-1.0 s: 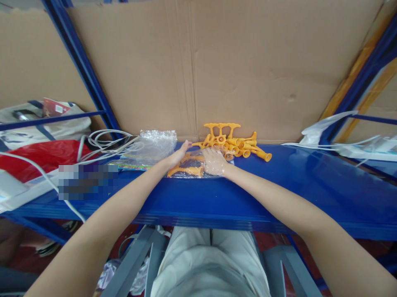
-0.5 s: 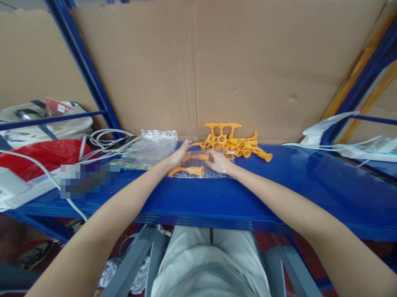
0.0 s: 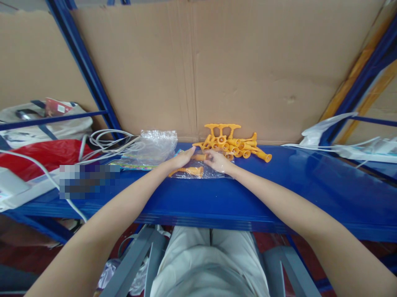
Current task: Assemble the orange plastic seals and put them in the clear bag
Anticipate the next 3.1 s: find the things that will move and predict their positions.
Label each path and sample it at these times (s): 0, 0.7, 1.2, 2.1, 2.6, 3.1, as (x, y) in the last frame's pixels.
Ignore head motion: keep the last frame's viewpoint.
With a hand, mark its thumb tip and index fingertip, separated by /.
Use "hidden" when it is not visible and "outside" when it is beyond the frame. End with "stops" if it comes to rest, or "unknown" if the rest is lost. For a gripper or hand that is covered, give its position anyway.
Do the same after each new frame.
orange plastic seal: hidden hidden hidden (247, 145) (250, 135) (250, 130)
right hand: (204, 161)/(201, 153) (204, 161)/(200, 156) (235, 142)/(234, 146) (245, 147)/(239, 148) (252, 138)/(251, 135) (241, 134)/(247, 129)

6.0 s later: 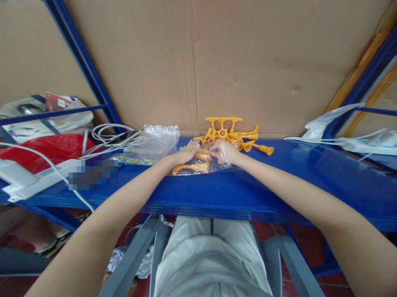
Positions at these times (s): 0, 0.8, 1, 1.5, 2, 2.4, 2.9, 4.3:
orange plastic seal: (213, 154) (208, 151) (206, 151) (204, 151) (199, 155) (197, 153) (199, 151) (201, 152)
left hand: (200, 143)/(201, 141) (197, 143)/(197, 138) (196, 143)/(196, 138) (197, 144)/(197, 138) (198, 146)/(199, 139) (195, 143)/(195, 146) (196, 156)/(191, 161) (197, 156)/(192, 162)

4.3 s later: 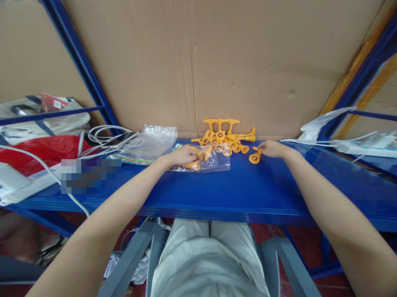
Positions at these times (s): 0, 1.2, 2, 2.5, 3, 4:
orange plastic seal: (199, 153) (199, 154) (192, 151) (192, 151) (190, 150) (194, 152)
orange plastic seal: (256, 155) (241, 147) (215, 154) (204, 157) (202, 158) (200, 159)
left hand: (194, 157)/(190, 164) (194, 157)/(190, 162) (183, 149)/(176, 157) (193, 146)/(179, 155) (197, 152)/(181, 152) (190, 148)/(181, 152)
right hand: (258, 150)/(256, 152) (247, 146)/(243, 145) (223, 156)/(220, 158) (212, 159)/(211, 162) unknown

